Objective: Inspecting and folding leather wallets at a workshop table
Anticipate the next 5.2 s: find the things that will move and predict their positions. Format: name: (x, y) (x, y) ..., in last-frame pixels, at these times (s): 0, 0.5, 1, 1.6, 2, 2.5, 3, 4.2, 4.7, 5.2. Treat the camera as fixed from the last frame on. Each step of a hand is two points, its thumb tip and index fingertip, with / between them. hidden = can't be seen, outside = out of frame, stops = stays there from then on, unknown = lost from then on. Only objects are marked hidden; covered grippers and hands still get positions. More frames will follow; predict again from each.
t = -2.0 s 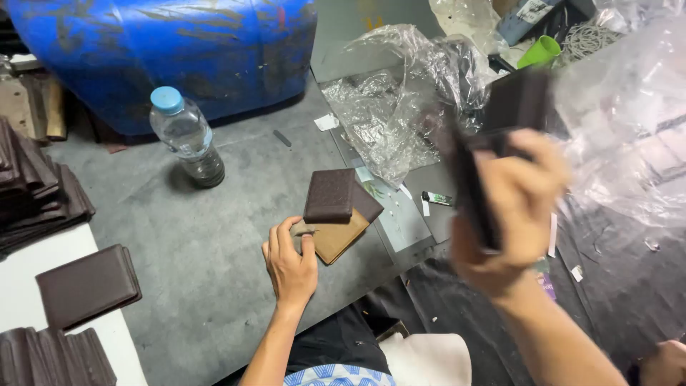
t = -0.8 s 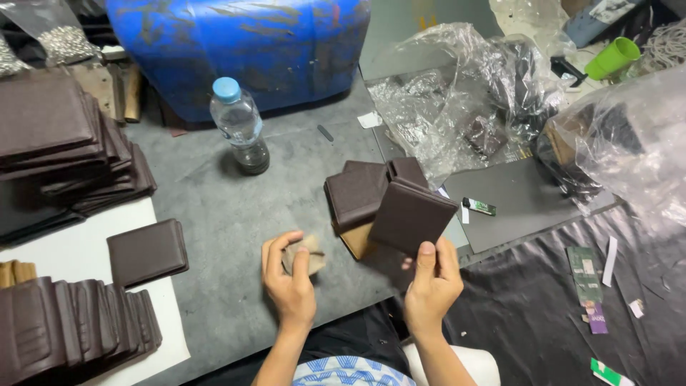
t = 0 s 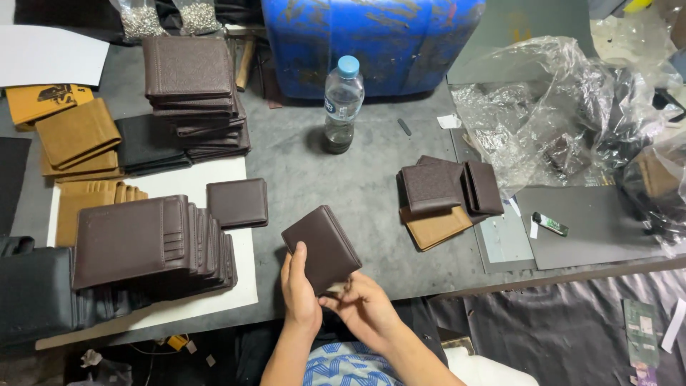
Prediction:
dark brown leather wallet: (322, 249) (313, 239) stops
small beige cloth: (337, 289) (382, 259) (369, 256) (357, 290) (353, 295) (357, 287) (340, 284) (374, 186) (413, 204) (404, 247)
clear plastic bottle with blue cap: (343, 104) (343, 104) (343, 104) (343, 104) (343, 104) (343, 104) (343, 104) (343, 104) (360, 190) (324, 270)
left hand: (298, 247)/(308, 233) (303, 236)/(302, 238) (359, 265)/(356, 261) (344, 286)/(343, 297) (346, 287)/(350, 289) (348, 290)/(352, 281) (344, 279)/(334, 285) (365, 126)/(308, 87) (367, 217)/(352, 164) (330, 296)/(329, 244)
right hand: (343, 298)/(332, 279) (389, 259)/(378, 258) (370, 265)/(358, 248) (365, 282)/(357, 270) (361, 292)/(349, 268) (357, 294)/(353, 303) (350, 285)/(333, 267) (369, 185)/(364, 176) (404, 199)/(403, 191) (397, 247)/(386, 239)

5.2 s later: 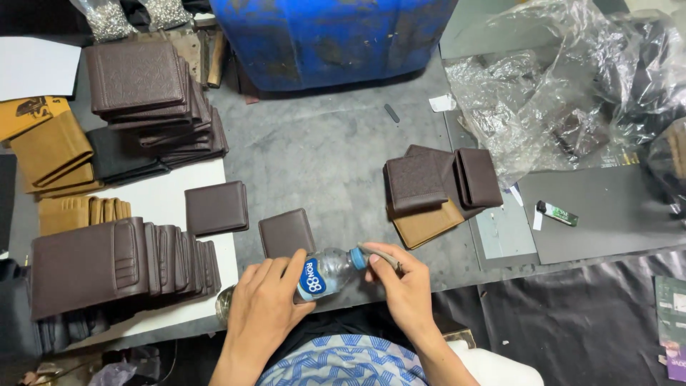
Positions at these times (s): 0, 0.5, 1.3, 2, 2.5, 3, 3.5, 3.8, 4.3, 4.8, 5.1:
dark brown leather wallet: (286, 234) (286, 234) (286, 234) (286, 234) (286, 234) (294, 240) (297, 252) (322, 243) (323, 250) (335, 245) (338, 243)
small beige cloth: (381, 256) (364, 287) (359, 291) (380, 261) (374, 261) (367, 252) (369, 269) (391, 274) (356, 247) (349, 237) (334, 253)
clear plastic bottle with blue cap: (300, 281) (283, 312) (282, 315) (276, 243) (323, 91) (324, 99) stops
left hand: (309, 306)/(303, 255) (293, 337)/(289, 287) (293, 338)/(286, 295) (309, 260)/(264, 216) (341, 116)/(310, 82) (289, 230)/(282, 207) (292, 242)/(281, 231) (311, 269)/(317, 267) (338, 284)/(292, 247) (329, 287)/(303, 240) (332, 284)/(300, 242)
right hand: (372, 257)/(361, 247) (358, 288)/(344, 278) (352, 287)/(340, 279) (379, 262)/(373, 252) (377, 261)/(373, 249) (373, 252)/(369, 242) (370, 268)/(368, 256) (392, 270)/(391, 259) (361, 247)/(359, 236) (358, 251)/(345, 235) (339, 271)/(331, 255)

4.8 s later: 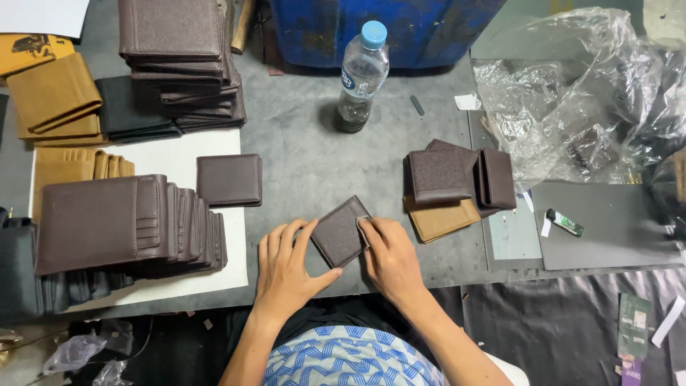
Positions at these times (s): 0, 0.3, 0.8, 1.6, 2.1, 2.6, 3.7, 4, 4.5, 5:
dark brown leather wallet: (342, 232) (345, 227) (338, 231) (336, 231) (322, 232) (336, 225) stops
small beige cloth: (363, 224) (347, 238) (365, 229) (328, 244) (350, 203) hidden (378, 231) (346, 255) hidden hidden
right hand: (370, 239)/(360, 222) (351, 257)/(344, 241) (367, 246)/(365, 231) (334, 261)/(323, 250) (356, 216)/(350, 204) (318, 239)/(306, 230) (387, 255)/(376, 235) (354, 265)/(342, 248) (335, 258)/(324, 253) (325, 254)/(316, 250)

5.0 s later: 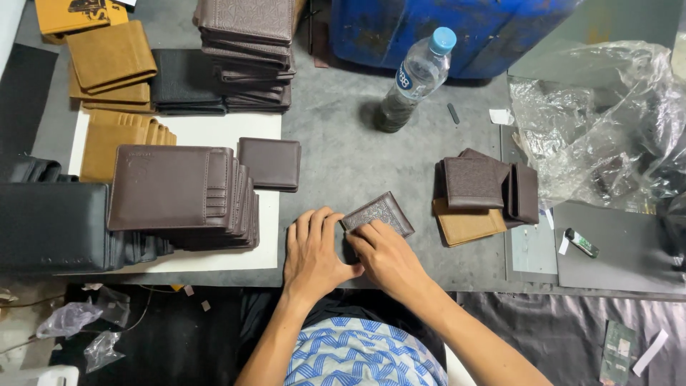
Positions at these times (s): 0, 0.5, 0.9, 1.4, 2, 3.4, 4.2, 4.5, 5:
dark brown leather wallet: (377, 222) (378, 223) (376, 226) (378, 226) (370, 224) (377, 227) (387, 236) (388, 258) (386, 282)
small beige cloth: hidden hidden (406, 231) (400, 236) hidden (378, 252) (454, 269) (415, 283) (418, 255)
left hand: (365, 263)/(339, 220) (367, 264)/(339, 219) (363, 263)/(341, 222) (366, 263)/(342, 222) (363, 264)/(341, 220) (364, 264)/(341, 222) (396, 268)/(396, 207) (402, 295)/(398, 221) (385, 313)/(402, 239)
right hand: (357, 245)/(349, 240) (358, 243)/(347, 231) (413, 243)/(404, 231) (402, 249)/(395, 236) (378, 225)/(371, 216) (382, 263)/(378, 246) (449, 274)/(445, 260) (423, 284)/(411, 273) (430, 256)/(414, 242)

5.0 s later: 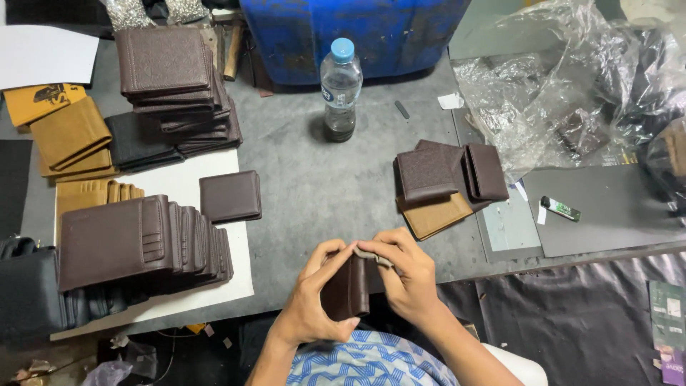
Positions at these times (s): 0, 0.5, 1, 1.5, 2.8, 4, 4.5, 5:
dark brown leather wallet: (347, 287) (325, 276) (323, 263) (335, 268) (301, 256) (319, 264) (334, 253) (345, 275)
small beige cloth: (371, 255) (372, 307) (330, 276) (357, 263) (317, 298) (316, 271) (317, 273) (349, 248)
left hand: (353, 318)/(355, 243) (325, 296)/(318, 224) (294, 246)/(329, 222) (303, 243)/(340, 226) (268, 265)/(289, 228) (287, 271)/(315, 237) (306, 267)/(334, 235) (327, 256)/(353, 234)
right hand: (386, 254)/(362, 244) (379, 302)/(359, 304) (345, 278)/(325, 265) (369, 269)/(352, 256) (331, 305)/(315, 291) (327, 287)/(313, 271) (324, 290)/(316, 266) (364, 251)/(342, 234)

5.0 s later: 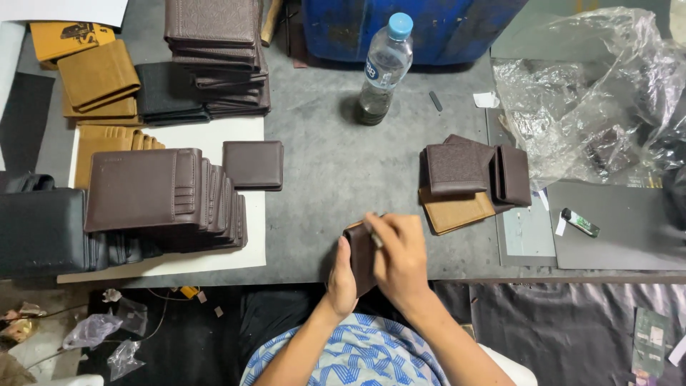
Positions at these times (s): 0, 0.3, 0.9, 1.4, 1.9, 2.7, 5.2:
dark brown leather wallet: (361, 257) (361, 262) (364, 242) (353, 246) (325, 231) (375, 248) (359, 224)
small beige cloth: (373, 231) (370, 220) (349, 250) (374, 215) (356, 297) (415, 208) (425, 166)
clear plastic bottle with blue cap: (385, 69) (385, 69) (385, 69) (385, 69) (385, 69) (385, 69) (336, 139)
left hand: (346, 235)/(372, 218) (344, 241)/(372, 225) (333, 232)/(370, 212) (314, 225)/(354, 204) (290, 217)/(318, 197) (362, 245)/(394, 261) unknown
right hand: (387, 236)/(368, 215) (378, 239)/(364, 221) (359, 254)/(349, 234) (391, 220)/(374, 205) (366, 296)/(347, 293) (416, 211)/(407, 198) (418, 152)/(416, 149)

